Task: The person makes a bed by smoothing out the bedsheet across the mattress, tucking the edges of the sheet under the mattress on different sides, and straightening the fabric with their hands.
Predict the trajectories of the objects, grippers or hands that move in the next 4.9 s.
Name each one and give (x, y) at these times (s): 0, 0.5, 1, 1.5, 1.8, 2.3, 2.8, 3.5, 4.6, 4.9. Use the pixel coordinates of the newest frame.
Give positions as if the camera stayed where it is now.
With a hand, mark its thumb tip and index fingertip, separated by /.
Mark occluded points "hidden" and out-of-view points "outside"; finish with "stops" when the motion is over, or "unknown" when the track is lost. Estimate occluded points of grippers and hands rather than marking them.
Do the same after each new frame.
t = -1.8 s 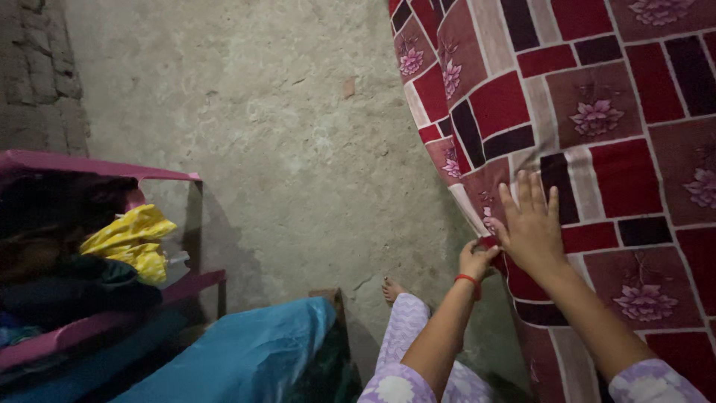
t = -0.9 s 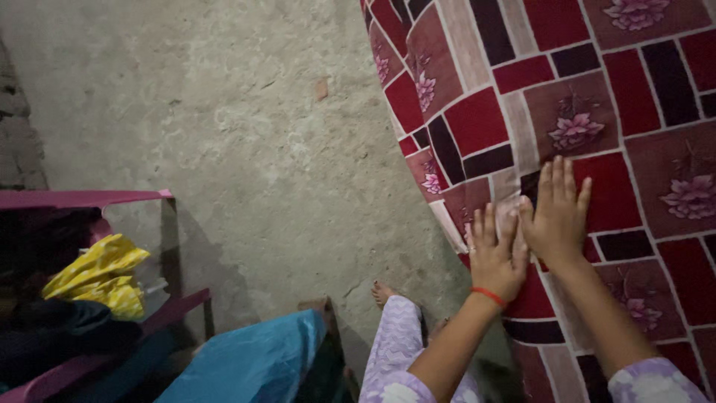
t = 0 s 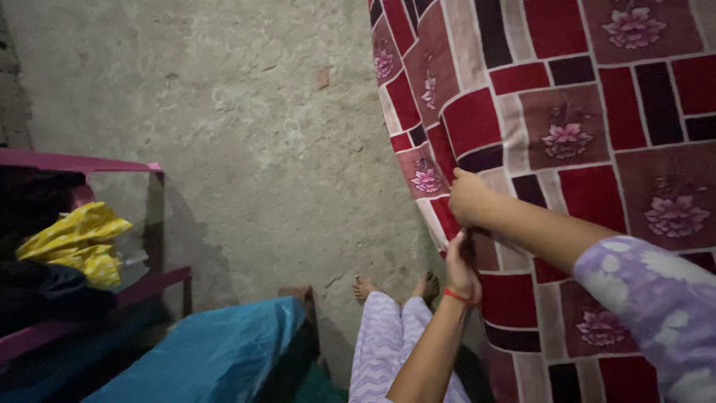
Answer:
red floral patchwork bedsheet: (571, 174) (575, 171) (580, 175) (589, 172) (598, 162) (610, 172) (618, 176) (622, 108) (627, 94) (633, 62)
left hand: (459, 233)/(470, 220) (488, 237)/(504, 234) (452, 218)/(445, 214) (485, 202)/(482, 202) (493, 180)/(492, 180) (440, 168)/(464, 173) (418, 155)/(429, 152) (441, 142)/(455, 144) (507, 171)/(512, 130) (526, 165)/(528, 122)
right hand: (467, 218)/(470, 211) (462, 206)/(465, 186) (455, 204)/(463, 184) (463, 213)/(469, 204) (497, 206)/(487, 190) (492, 251)/(526, 216) (519, 232)/(547, 202) (497, 169)/(528, 134) (509, 175)/(536, 142) (534, 167)/(564, 139)

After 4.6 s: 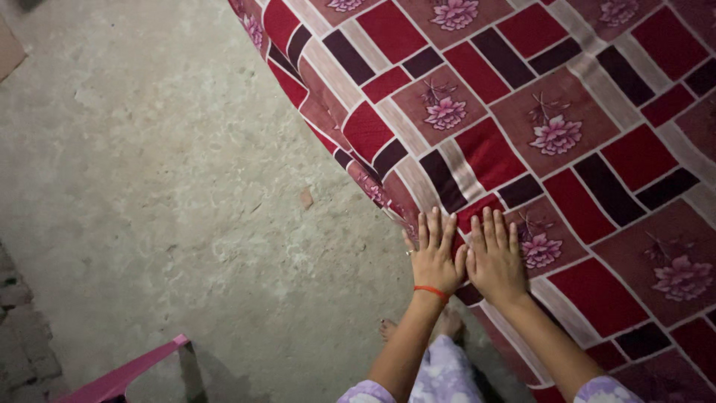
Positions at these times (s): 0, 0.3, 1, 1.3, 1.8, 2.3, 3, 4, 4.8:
red floral patchwork bedsheet: (526, 157) (514, 137) (471, 113) (453, 129) (432, 145) (442, 142) (441, 147) (437, 129) (430, 120)
left hand: (466, 247)/(453, 213) (478, 241)/(461, 206) (415, 225)/(402, 199) (386, 226)/(362, 217) (377, 223)/(384, 214) (375, 220)/(384, 213) (362, 203)/(376, 219) (344, 155)/(362, 150) (326, 149)/(351, 144)
right hand: (470, 249)/(477, 215) (484, 240)/(496, 209) (419, 228)/(425, 195) (405, 229)/(409, 193) (369, 217)/(361, 208) (387, 222)/(380, 203) (369, 230)/(374, 222) (377, 210)/(396, 175) (382, 208)/(401, 177)

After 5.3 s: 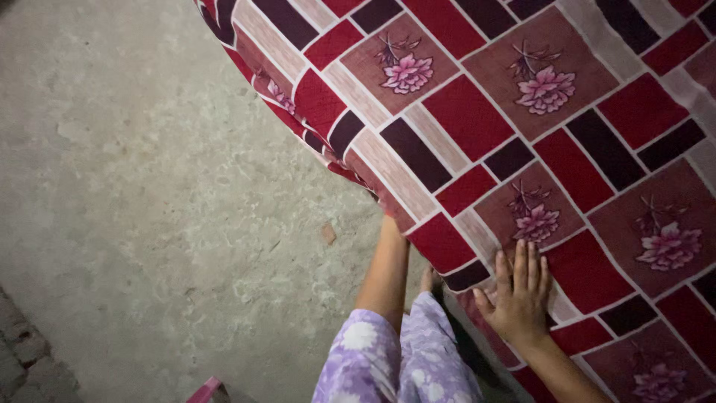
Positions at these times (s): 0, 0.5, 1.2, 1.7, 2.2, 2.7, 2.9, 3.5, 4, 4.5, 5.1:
red floral patchwork bedsheet: (520, 151) (524, 159) (571, 143) (560, 133) (508, 123) (483, 105) (475, 102) (471, 103) (471, 103) (457, 103) (455, 101)
left hand: (395, 170)/(412, 160) (373, 220)/(365, 205) (488, 202)/(477, 160) (479, 173)/(456, 131) (446, 175)/(414, 139) (390, 194)/(379, 187) (399, 197)/(392, 188) (397, 182)/(408, 177) (399, 171)/(397, 172) (376, 198)/(347, 197) (390, 149)/(393, 149)
right hand: (475, 288)/(503, 249) (475, 291)/(500, 255) (465, 272)/(482, 235) (492, 204)/(520, 167) (460, 204)/(476, 165) (391, 197)/(369, 173) (377, 192)/(372, 176) (399, 193)/(390, 176) (378, 194)/(370, 179) (388, 192)/(383, 179) (363, 192)/(362, 179)

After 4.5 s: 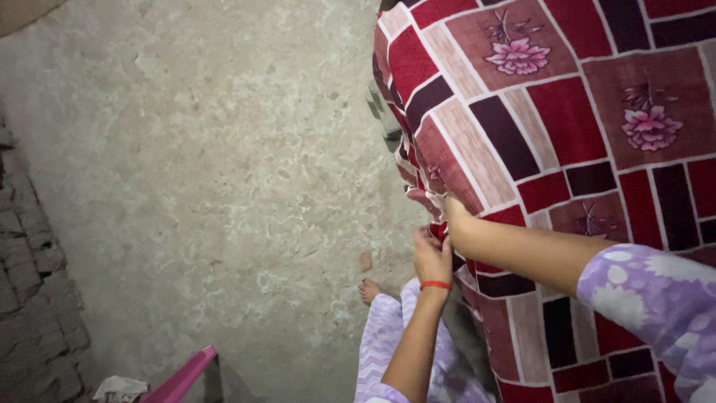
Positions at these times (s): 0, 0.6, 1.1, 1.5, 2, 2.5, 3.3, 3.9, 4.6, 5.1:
red floral patchwork bedsheet: (565, 179) (565, 177) (570, 179) (570, 180) (558, 177) (536, 161) (510, 165) (508, 160) (513, 175) (516, 160)
left hand: (448, 240)/(416, 229) (470, 194)/(471, 194) (421, 206)/(433, 206) (407, 175)/(437, 174) (407, 140)/(439, 137) (402, 150)/(389, 138) (423, 151)/(413, 146) (389, 167)/(388, 158) (420, 98)/(427, 79) (367, 143)/(375, 131)
right hand: (455, 236)/(451, 220) (442, 234)/(442, 219) (501, 276)/(496, 243) (470, 280)/(481, 242) (464, 263)/(472, 228) (396, 219)/(398, 192) (400, 188)/(416, 173) (406, 169)/(416, 172) (390, 195)/(399, 199) (417, 152)/(425, 158)

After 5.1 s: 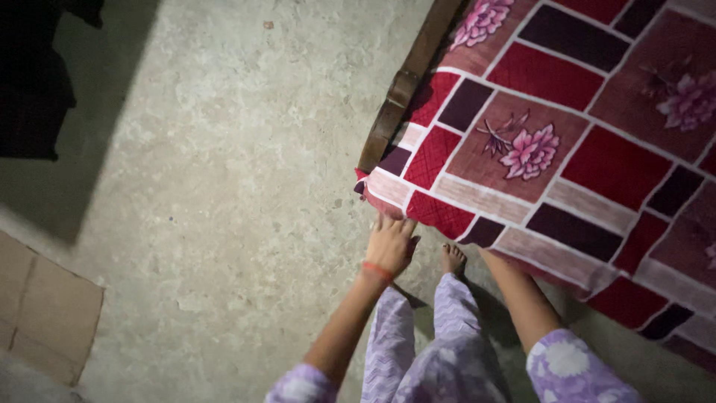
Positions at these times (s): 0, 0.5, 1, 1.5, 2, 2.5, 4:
red floral patchwork bedsheet: (571, 151) (572, 153) (578, 165) (576, 161) (562, 157) (571, 154) (678, 181)
left hand: (419, 243)/(415, 225) (378, 190)/(384, 175) (388, 166)/(414, 150) (382, 192)/(385, 186) (385, 161)/(405, 149) (385, 167)/(403, 154) (552, 204)/(559, 168)
right hand: (465, 209)/(472, 203) (465, 254)/(480, 234) (468, 222)/(473, 211) (460, 263)/(463, 244) (475, 239)/(470, 223) (462, 219)/(459, 204) (537, 220)/(565, 191)

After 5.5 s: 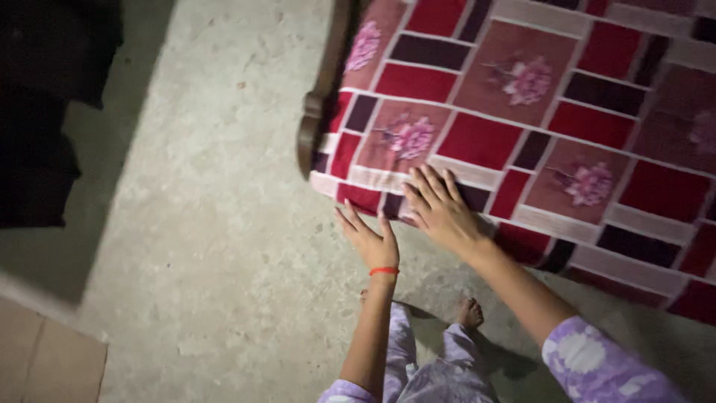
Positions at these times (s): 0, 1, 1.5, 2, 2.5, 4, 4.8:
red floral patchwork bedsheet: (531, 134) (511, 143) (558, 73) (590, 53) (628, 20) outside outside
left hand: (382, 212)/(344, 199) (433, 181)/(419, 145) (443, 181)/(418, 141) (491, 90)/(486, 66) (499, 97)/(502, 57) outside/(498, 3) outside
right hand: (408, 217)/(407, 184) (458, 125)/(478, 95) (424, 132)/(432, 97) (492, 94)/(521, 64) (491, 88)/(520, 63) (476, 27)/(496, 14) outside

